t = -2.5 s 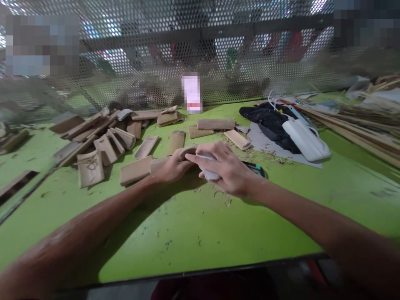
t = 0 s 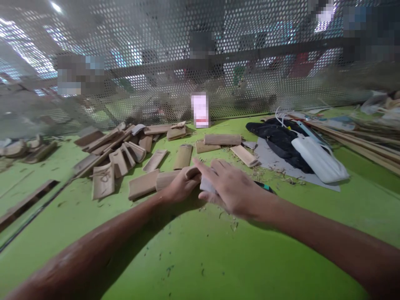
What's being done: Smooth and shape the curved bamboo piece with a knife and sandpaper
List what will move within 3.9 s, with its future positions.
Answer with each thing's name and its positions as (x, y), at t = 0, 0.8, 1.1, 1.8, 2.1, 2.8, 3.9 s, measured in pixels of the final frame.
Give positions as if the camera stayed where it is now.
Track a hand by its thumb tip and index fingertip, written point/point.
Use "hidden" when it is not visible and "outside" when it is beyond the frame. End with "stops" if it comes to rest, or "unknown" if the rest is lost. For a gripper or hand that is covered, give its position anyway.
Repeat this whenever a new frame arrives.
folded gray sandpaper: (208, 185) (213, 173) (222, 164) (224, 167) (226, 162) (229, 157) (223, 174)
right hand: (199, 188)/(192, 158) (216, 177)/(201, 162) (219, 166)/(223, 166) (215, 173)/(221, 173) (217, 167)/(221, 167) (221, 158)/(220, 152) (220, 179)/(204, 178)

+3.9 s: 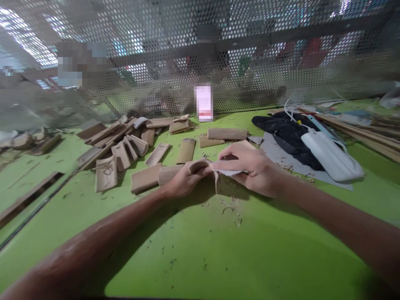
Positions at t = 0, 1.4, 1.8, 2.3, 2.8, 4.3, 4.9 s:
folded gray sandpaper: (227, 171) (228, 175) (224, 193) (226, 192) (221, 169) (224, 173) (213, 168)
right hand: (224, 175)/(208, 174) (222, 180)/(209, 166) (220, 181)/(210, 171) (220, 182)/(210, 175) (217, 166)/(206, 164) (214, 175)/(201, 169) (206, 169)/(192, 164)

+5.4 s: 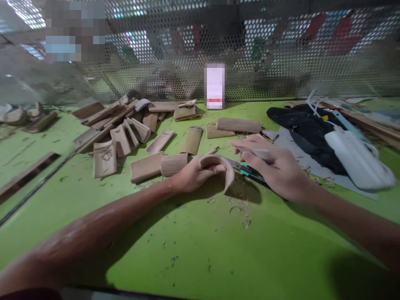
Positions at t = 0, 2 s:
folded gray sandpaper: (256, 154) (187, 161)
right hand: (240, 155)/(223, 149) (180, 164)/(181, 164)

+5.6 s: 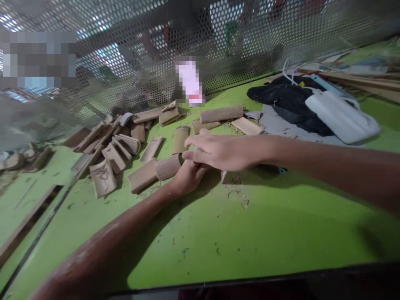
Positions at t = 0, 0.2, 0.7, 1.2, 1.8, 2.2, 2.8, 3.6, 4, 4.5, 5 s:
curved bamboo piece: (209, 167) (209, 165) (206, 157) (209, 168) (210, 165) (206, 156) (207, 161) (204, 166) (207, 170) (206, 170) (215, 169)
folded gray sandpaper: hidden hidden hidden hidden hidden (214, 150) (210, 149) (204, 147) (208, 149) (209, 149) (221, 153)
right hand: (182, 159)/(189, 159) (154, 162)/(169, 167) (197, 158)/(205, 163) (175, 162)/(190, 163) (167, 153)/(176, 156) (200, 151)/(211, 154) (189, 139)/(197, 150) (187, 148)/(198, 159) (186, 147)/(198, 159) (188, 153)/(197, 160) (202, 153)/(207, 158)

